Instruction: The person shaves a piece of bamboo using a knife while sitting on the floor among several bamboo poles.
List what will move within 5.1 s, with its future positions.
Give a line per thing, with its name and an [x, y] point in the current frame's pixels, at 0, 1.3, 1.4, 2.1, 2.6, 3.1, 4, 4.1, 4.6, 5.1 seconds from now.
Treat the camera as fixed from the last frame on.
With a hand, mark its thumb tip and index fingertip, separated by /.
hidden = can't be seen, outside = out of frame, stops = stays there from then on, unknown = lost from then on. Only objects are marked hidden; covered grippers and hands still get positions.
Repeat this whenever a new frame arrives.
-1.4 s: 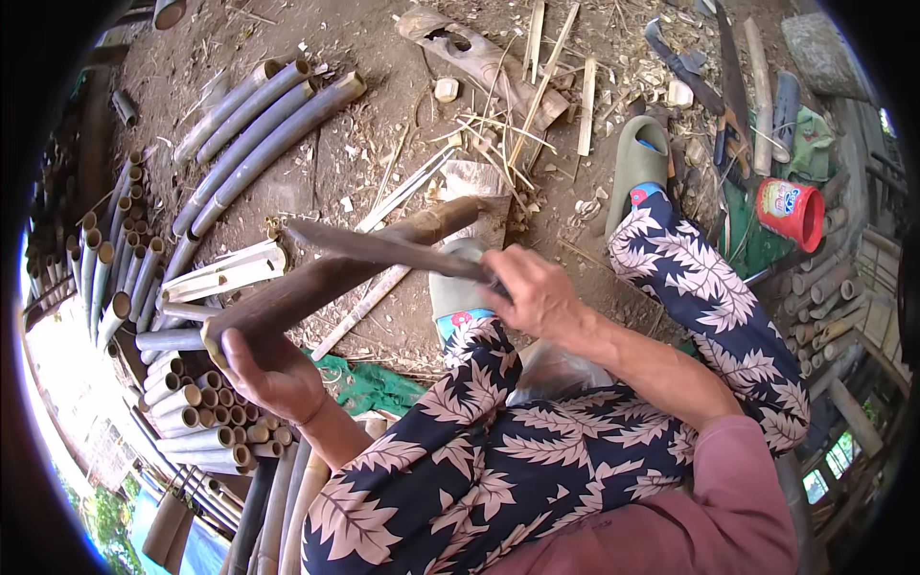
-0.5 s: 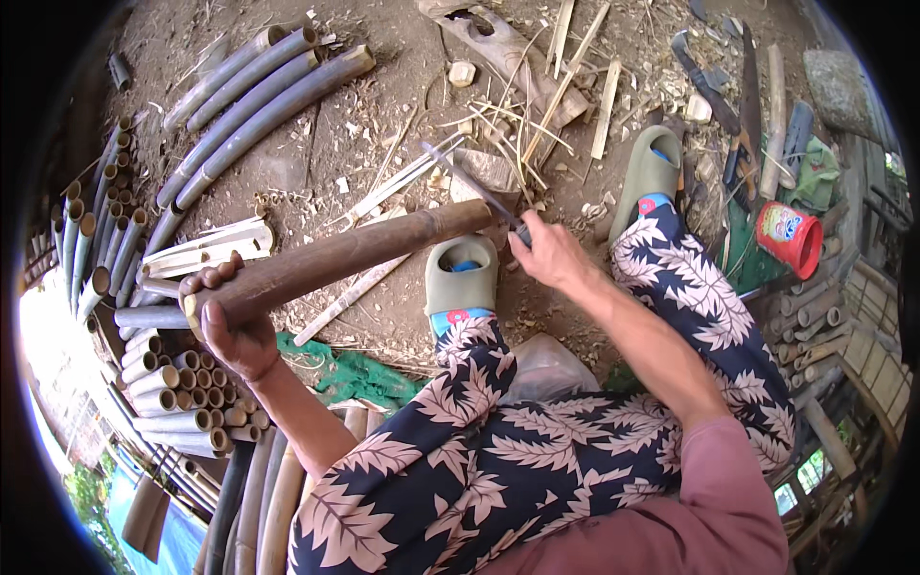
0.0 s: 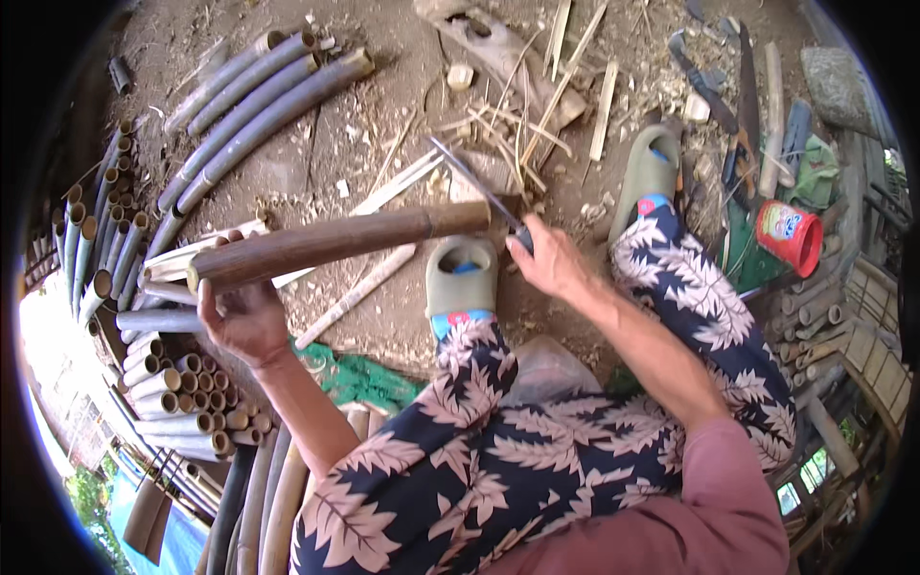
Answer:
long dark-bladed knife: [486, 193] [459, 126] [493, 193] [497, 195] [467, 124] [475, 183] [465, 137] [501, 201] [481, 192] [555, 63]
short dark bamboo tube: [342, 239] [340, 239] [342, 234] [336, 245] [342, 235] [335, 234] [338, 256] [341, 253] [344, 273] [388, 169]
left hand: [201, 284]/[206, 242] [209, 253]/[220, 243] [213, 247]/[220, 232] [229, 309]/[210, 257] [216, 240]/[221, 235] [217, 242]/[208, 234] [237, 322]/[211, 272] [240, 325]/[214, 273] [263, 378]/[241, 319] [409, 209]/[434, 209]
right hand: [510, 239]/[526, 232] [498, 225]/[510, 203] [504, 230]/[518, 212] [505, 223]/[516, 201] [499, 232]/[513, 209] [509, 221]/[524, 207] [504, 225]/[518, 209] [505, 220]/[518, 203] [512, 236]/[529, 231] [569, 181]/[584, 163]

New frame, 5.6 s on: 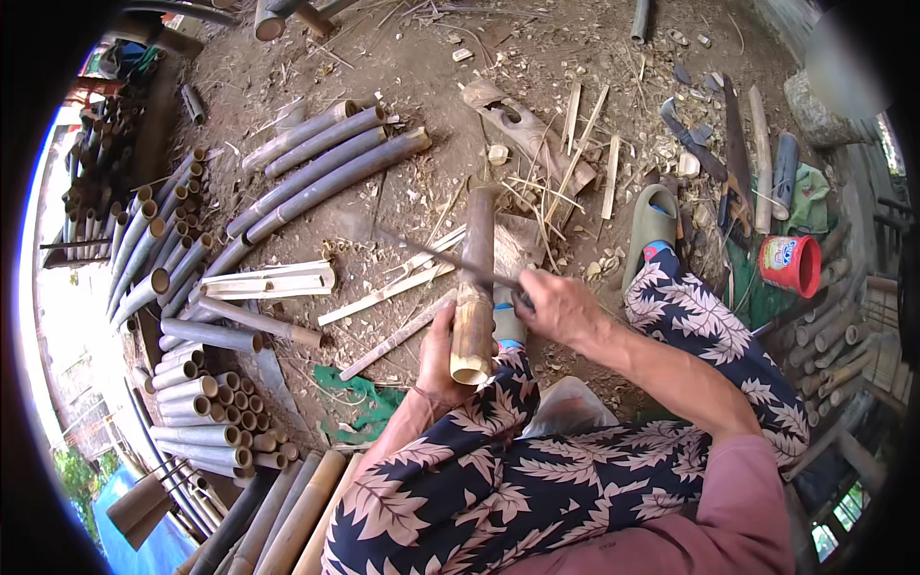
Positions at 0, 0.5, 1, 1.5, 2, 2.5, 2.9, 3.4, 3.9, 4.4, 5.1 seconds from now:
long dark-bladed knife: [453, 263] [463, 264] [471, 266] [468, 291] [445, 309] [430, 318] [449, 268] [440, 270] [444, 264] [540, 164] [597, 169]
short dark bamboo tube: [476, 280] [477, 287] [470, 288] [464, 287] [458, 296] [452, 293] [453, 293] [448, 298] [448, 299] [408, 300] [349, 351]
short brown bamboo tube: [323, 141] [323, 141] [323, 141] [323, 141] [323, 141] [323, 141] [323, 141] [323, 141] [323, 141] [323, 141] [308, 158]
left hand: [442, 299]/[486, 312] [442, 306]/[483, 319] [438, 304]/[483, 316] [431, 302]/[475, 316] [425, 307]/[478, 317] [420, 312]/[465, 320] [422, 305]/[478, 317] [418, 313]/[467, 320] [417, 313]/[461, 323] [388, 357]/[374, 347] [377, 142]/[371, 127]
right hand: [518, 305]/[525, 294] [521, 302]/[530, 286] [518, 308]/[520, 293] [517, 309]/[524, 295] [507, 324]/[508, 311] [505, 330]/[507, 316] [510, 301]/[515, 293] [497, 310]/[506, 300] [503, 294]/[513, 290] [573, 233]/[582, 231] [604, 221]/[608, 231]

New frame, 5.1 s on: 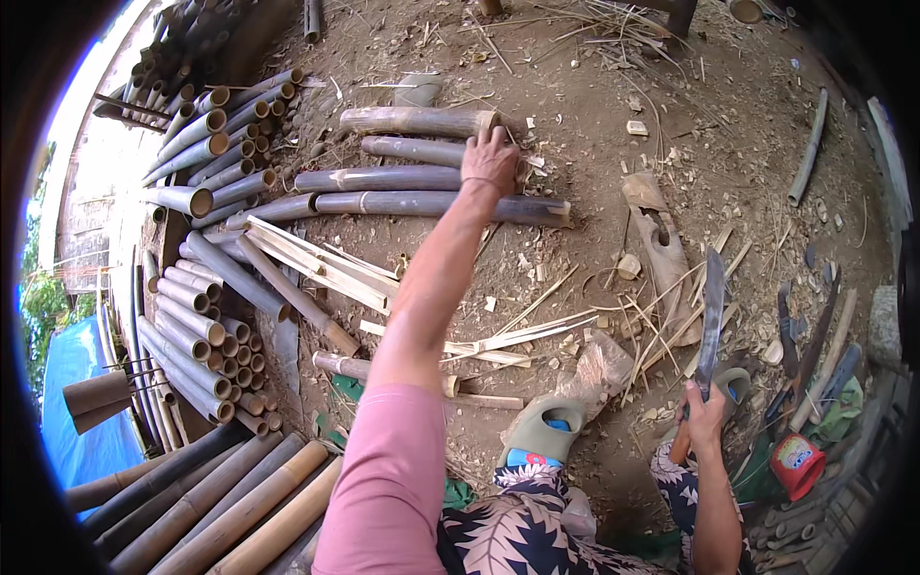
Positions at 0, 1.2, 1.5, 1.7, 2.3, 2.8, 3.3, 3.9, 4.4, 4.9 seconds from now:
long dark-bladed knife: [710, 328] [572, 362] [593, 364] [530, 398] [536, 398] [596, 366] [608, 384] [622, 327] [609, 339] [617, 385]
short brown bamboo tube: [428, 151] [556, 471] [565, 470] [572, 473] [573, 475] [549, 458] [495, 360] [500, 377] [495, 361] [498, 369]
left hand: [513, 174]/[513, 153] [479, 516]/[459, 481] [484, 521]/[465, 488] [504, 530]/[500, 501] [502, 544]/[506, 519] [448, 498]/[456, 465] [388, 305]/[394, 298] [393, 351]/[385, 314] [393, 302]/[387, 293] [398, 319]/[403, 307]
right hand: [690, 381]/[687, 389] [585, 420]/[600, 419] [601, 410]/[616, 409] [577, 448]/[593, 436] [582, 447]/[599, 435] [601, 413]/[614, 412] stops

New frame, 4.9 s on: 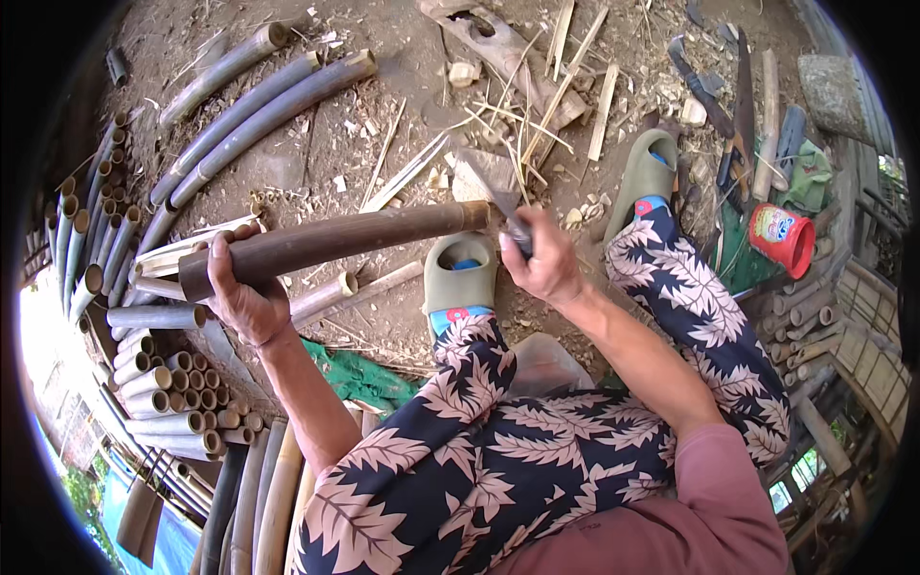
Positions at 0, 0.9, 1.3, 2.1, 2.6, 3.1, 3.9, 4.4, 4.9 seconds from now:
long dark-bladed knife: [496, 198] [480, 175] [480, 190] [475, 184] [469, 147] [472, 132] [506, 126] [497, 205] [477, 197]
short brown bamboo tube: [333, 239] [337, 250] [332, 232] [333, 237] [337, 251] [335, 242] [337, 259] [352, 263] [361, 210]
left hand: [217, 246]/[224, 234] [235, 313]/[214, 262] [210, 283]/[202, 222] [214, 244]/[203, 227] [234, 307]/[214, 256] [205, 257]/[212, 243] [231, 322]/[210, 275] [253, 358]/[234, 309] [400, 220]/[409, 186]
right hand: [496, 235]/[514, 226] [508, 233]/[528, 229] [511, 243]/[526, 236] [510, 238]/[524, 229] [504, 229]/[516, 216] [506, 233]/[518, 212] [511, 232]/[527, 215] [517, 242]/[532, 238] [509, 250]/[524, 244]

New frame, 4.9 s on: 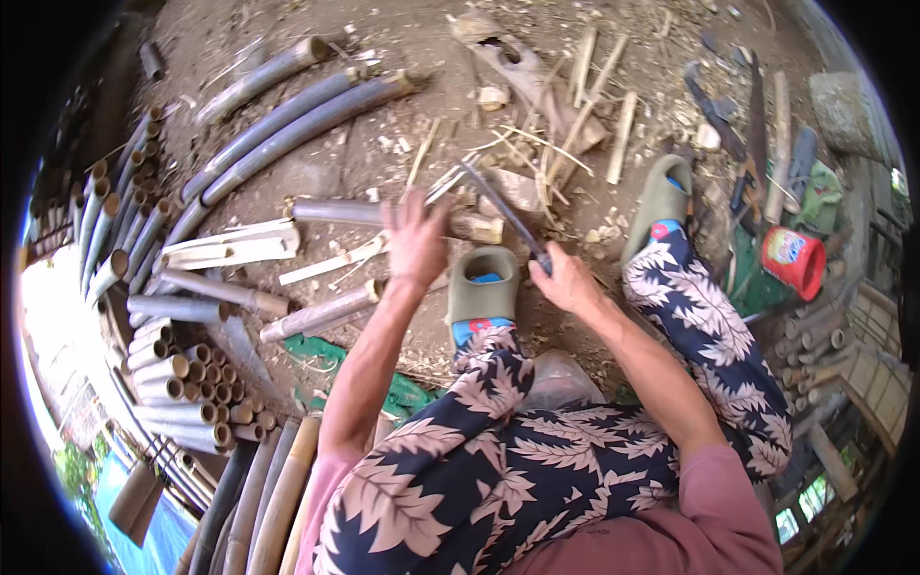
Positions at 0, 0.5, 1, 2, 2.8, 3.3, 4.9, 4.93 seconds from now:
long dark-bladed knife: [506, 213] [525, 190] [492, 164] [511, 202] [509, 196] [514, 208] [513, 202] [514, 195]
short brown bamboo tube: [395, 217] [334, 215] [378, 231] [379, 237] [379, 240] [384, 225] [378, 239] [376, 233]
left hand: [433, 229]/[443, 198] [229, 199]/[222, 184] [257, 220]/[262, 215] [272, 267]/[266, 219] [263, 253]/[252, 229] [254, 231]/[277, 199] [282, 273]/[272, 213] [275, 263]/[269, 210]
right hand: [534, 264]/[549, 260] [546, 253]/[559, 241] [530, 246]/[542, 229] [538, 254]/[555, 252] [538, 253]/[551, 246] [534, 259]/[550, 255] [539, 246]/[556, 241] [540, 246]/[556, 240]

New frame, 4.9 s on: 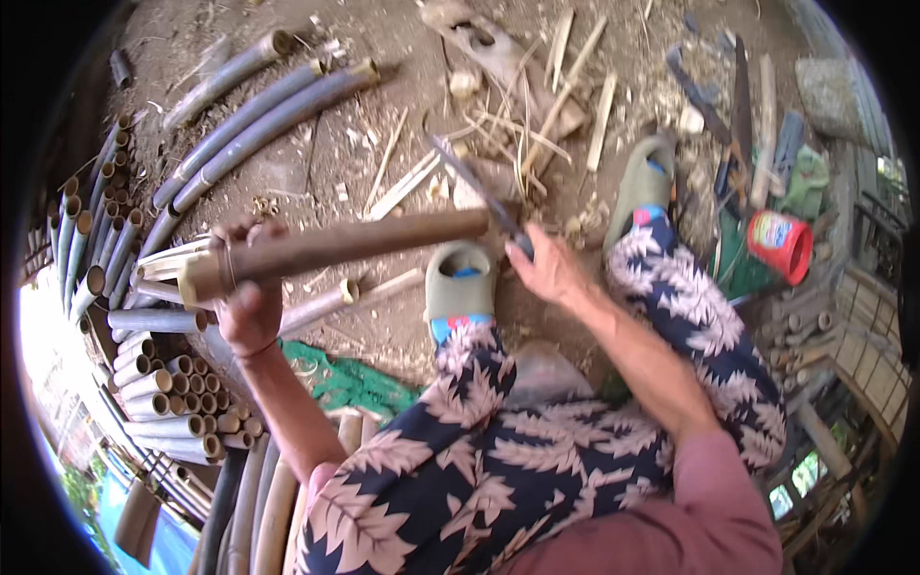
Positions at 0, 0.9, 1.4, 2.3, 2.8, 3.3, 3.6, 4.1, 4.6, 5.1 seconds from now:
long dark-bladed knife: [482, 191] [479, 152] [479, 204] [359, 310] [390, 299] [380, 262] [301, 345] [334, 351] [386, 315] [369, 267]
short brown bamboo tube: [336, 246] [339, 259] [336, 270] [396, 261] [395, 267] [398, 259] [397, 265] [389, 251] stops
left hand: [236, 288]/[226, 231] [248, 303]/[224, 265] [246, 335]/[224, 286] [354, 316]/[415, 321] [371, 311]/[426, 309] [364, 305]/[413, 311] [367, 306]/[412, 305] [366, 308]/[404, 303] [363, 303]/[404, 293] [355, 301]/[397, 291]
right hand: [510, 243]/[527, 236] [504, 248]/[520, 234] [514, 253]/[529, 246] [450, 332]/[459, 313] [456, 332]/[462, 315] [453, 316]/[468, 300] [453, 333]/[468, 315] [450, 333]/[459, 317] [449, 333]/[453, 310] [448, 322]/[449, 297]

